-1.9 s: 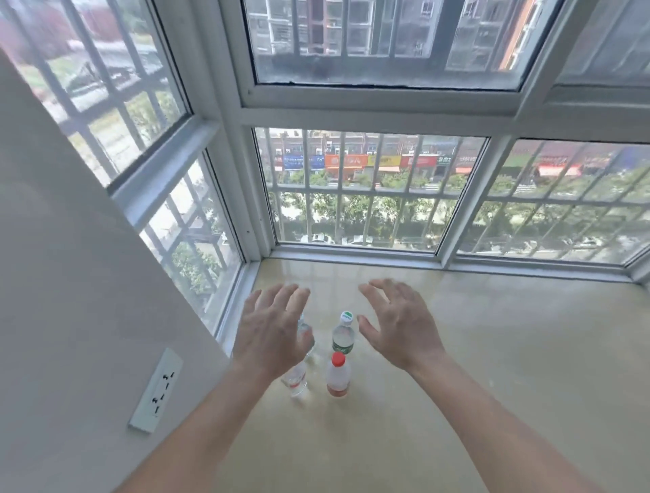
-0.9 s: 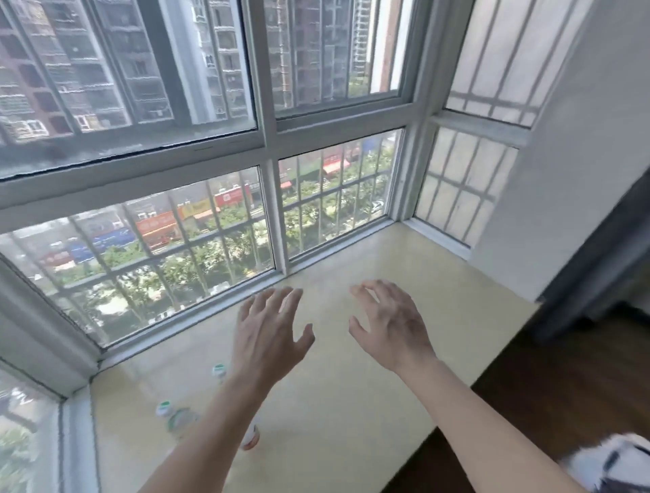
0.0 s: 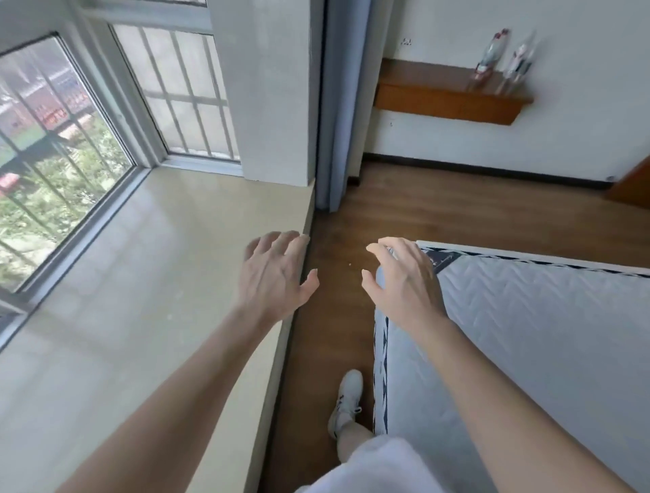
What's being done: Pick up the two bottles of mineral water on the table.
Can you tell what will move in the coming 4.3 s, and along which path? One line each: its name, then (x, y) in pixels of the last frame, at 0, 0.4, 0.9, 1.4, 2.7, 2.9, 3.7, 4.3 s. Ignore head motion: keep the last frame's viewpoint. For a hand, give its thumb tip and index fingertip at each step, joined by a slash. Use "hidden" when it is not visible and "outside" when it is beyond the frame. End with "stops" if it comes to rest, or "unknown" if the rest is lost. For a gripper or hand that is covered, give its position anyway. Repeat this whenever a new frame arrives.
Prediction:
left hand: (311, 272)/(301, 242) (357, 194)/(348, 175) (387, 144)/(380, 131) (389, 96)/(385, 91) (494, 62)/(494, 57) (504, 59)/(504, 54) (525, 52)/(524, 51) (499, 65)/(490, 65)
right hand: (371, 273)/(375, 255) (396, 205)/(398, 193) (419, 163)/(422, 151) (413, 110)/(418, 103) (506, 71)/(515, 66) (514, 71)/(523, 68) (534, 55)/(540, 52) (526, 67)/(529, 66)

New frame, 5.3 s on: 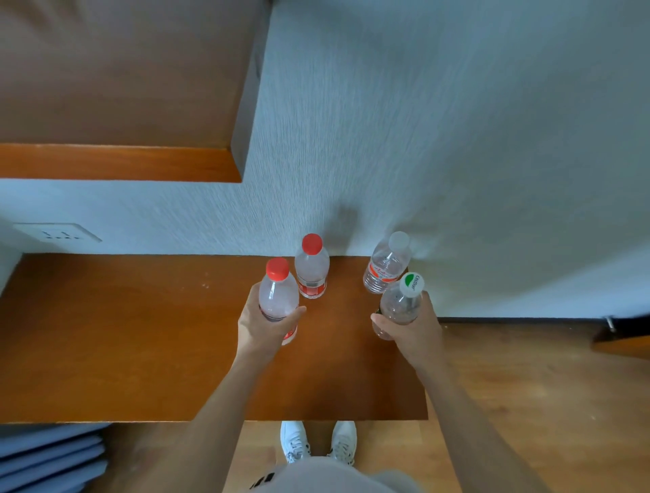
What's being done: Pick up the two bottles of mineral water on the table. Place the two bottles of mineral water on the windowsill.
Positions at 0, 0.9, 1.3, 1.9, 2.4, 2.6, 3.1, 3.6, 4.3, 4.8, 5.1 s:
red-capped water bottle with red and blue label: (279, 303) (222, 328) (70, 451) outside hidden hidden hidden hidden hidden hidden hidden
green-label water bottle: (399, 306) (349, 305) (235, 348) outside hidden hidden hidden hidden hidden hidden hidden
left hand: (304, 308)/(270, 278) (256, 318)/(209, 277) (110, 424)/(44, 394) outside unknown
right hand: (371, 318)/(400, 293) (310, 310)/(350, 261) (188, 380)/(218, 305) outside unknown

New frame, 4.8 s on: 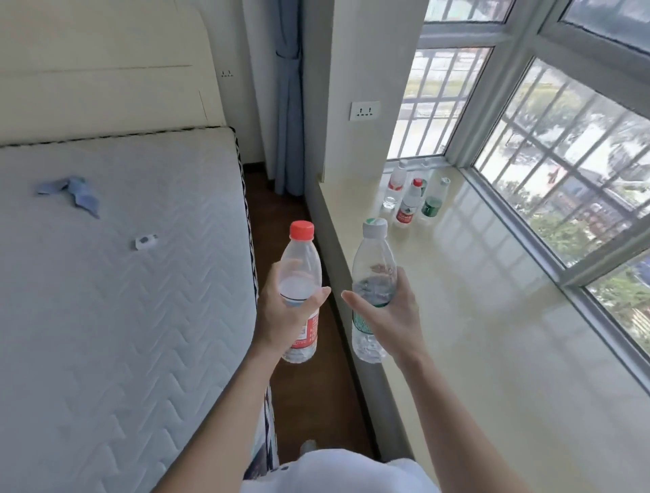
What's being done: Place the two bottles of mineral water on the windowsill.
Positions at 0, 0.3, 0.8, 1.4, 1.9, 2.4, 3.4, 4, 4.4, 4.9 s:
red-capped water bottle with red and blue label: (300, 293) (282, 235) (305, 146) (360, 92) (417, 113) (442, 178) (453, 219) stops
green-label water bottle: (373, 292) (342, 224) (346, 132) (395, 89) (443, 111) (463, 187) (463, 227) (466, 234) stops
left hand: (326, 291)/(303, 268) (306, 240)/(285, 220) (321, 159)/(305, 140) (374, 108)/(366, 101) (424, 134)/(427, 129) (436, 202)/(443, 190) (446, 237)/(450, 228) (443, 239)/(449, 227) (420, 244)/(428, 232) (433, 205)/(448, 197)
right hand: (344, 295)/(369, 277) (322, 242)/(342, 228) (329, 155)/(345, 149) (380, 116)/(399, 118) (430, 147)/(454, 152) (439, 218)/(463, 223) (443, 246)/(463, 254) (444, 252)/(462, 258) (431, 270)/(449, 274) (445, 220)/(463, 220)

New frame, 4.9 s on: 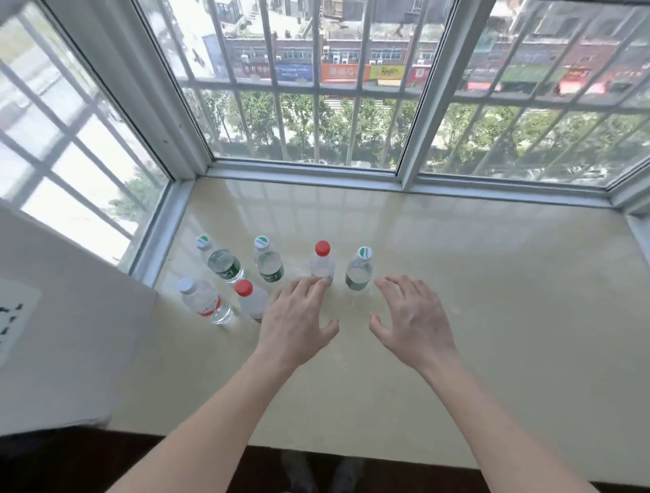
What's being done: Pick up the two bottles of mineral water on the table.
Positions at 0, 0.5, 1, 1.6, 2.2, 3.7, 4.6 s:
left hand: (336, 322)/(327, 283) (313, 285)/(295, 236) (444, 363)/(447, 300) outside outside unknown
right hand: (375, 321)/(382, 291) (354, 283)/(356, 239) (505, 390)/(537, 350) outside unknown

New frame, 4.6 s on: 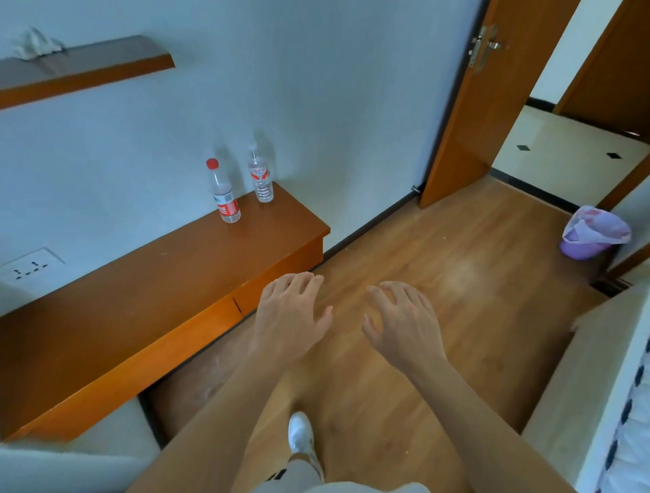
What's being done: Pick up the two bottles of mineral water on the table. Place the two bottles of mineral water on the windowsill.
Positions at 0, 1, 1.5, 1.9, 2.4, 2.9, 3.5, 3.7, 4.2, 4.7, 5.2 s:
red-capped water bottle with red label: (223, 192) (223, 192) (223, 192) (223, 192) (219, 189) (220, 173) (205, 141) (194, 156) (204, 214) (270, 317) outside
white-capped water bottle with red and white label: (260, 175) (260, 175) (260, 175) (260, 175) (257, 173) (257, 161) (250, 132) (236, 143) (214, 180) (225, 270) (196, 485)
left hand: (331, 304)/(320, 278) (295, 177)/(285, 170) (267, 187)/(250, 186) (236, 199)/(207, 197) (240, 183)/(212, 178) (235, 160)/(213, 163) (221, 129)/(197, 126) (210, 139)/(181, 142) (213, 187)/(191, 204) (260, 283)/(256, 313) outside
right hand: (364, 321)/(372, 296) (312, 181)/(312, 171) (291, 178)/(286, 169) (270, 177)/(268, 165) (249, 181)/(252, 163) (246, 166)/(250, 149) (237, 134)/(241, 114) (225, 143)/(226, 131) (216, 180)/(195, 166) (247, 269)/(199, 274) outside

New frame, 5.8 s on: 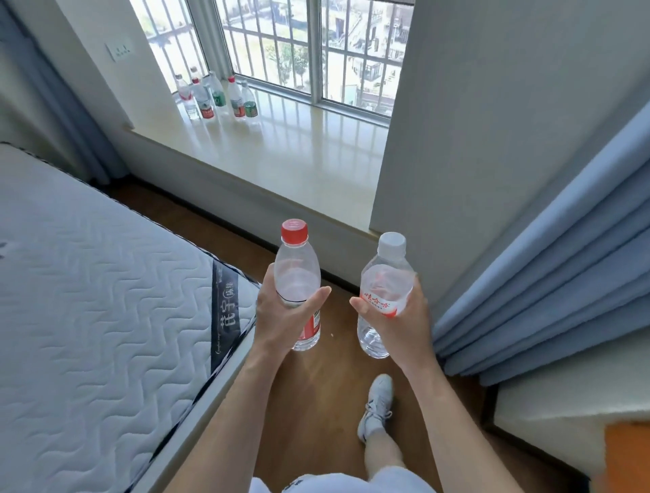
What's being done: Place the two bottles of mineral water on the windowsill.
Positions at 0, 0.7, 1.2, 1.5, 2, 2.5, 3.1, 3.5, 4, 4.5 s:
red-capped water bottle with red label: (299, 286) (277, 153) (232, 141) (179, 114) (126, 94) (87, 71) (94, 44) (125, 33) (175, 55) (210, 100)
white-capped water bottle with red and white label: (385, 296) (336, 143) (280, 127) (224, 100) (165, 82) (126, 56) (125, 40) (155, 36) (201, 60) (230, 104)
left hand: (330, 291)/(300, 265) (298, 152)/(273, 141) (251, 135)/(224, 131) (196, 109)/(170, 105) (143, 91)/(118, 84) (104, 70)/(79, 62) (109, 48)/(91, 37) (133, 35)/(128, 30) (176, 57)/(179, 52) (212, 106)/(211, 101)
right hand: (352, 300)/(390, 269) (317, 153)/(333, 140) (266, 138)/(276, 124) (213, 112)/(221, 99) (155, 93)/(163, 83) (116, 63)/(124, 57) (117, 49)/(125, 40) (146, 43)/(158, 36) (194, 68)/(202, 56) (222, 107)/(232, 104)

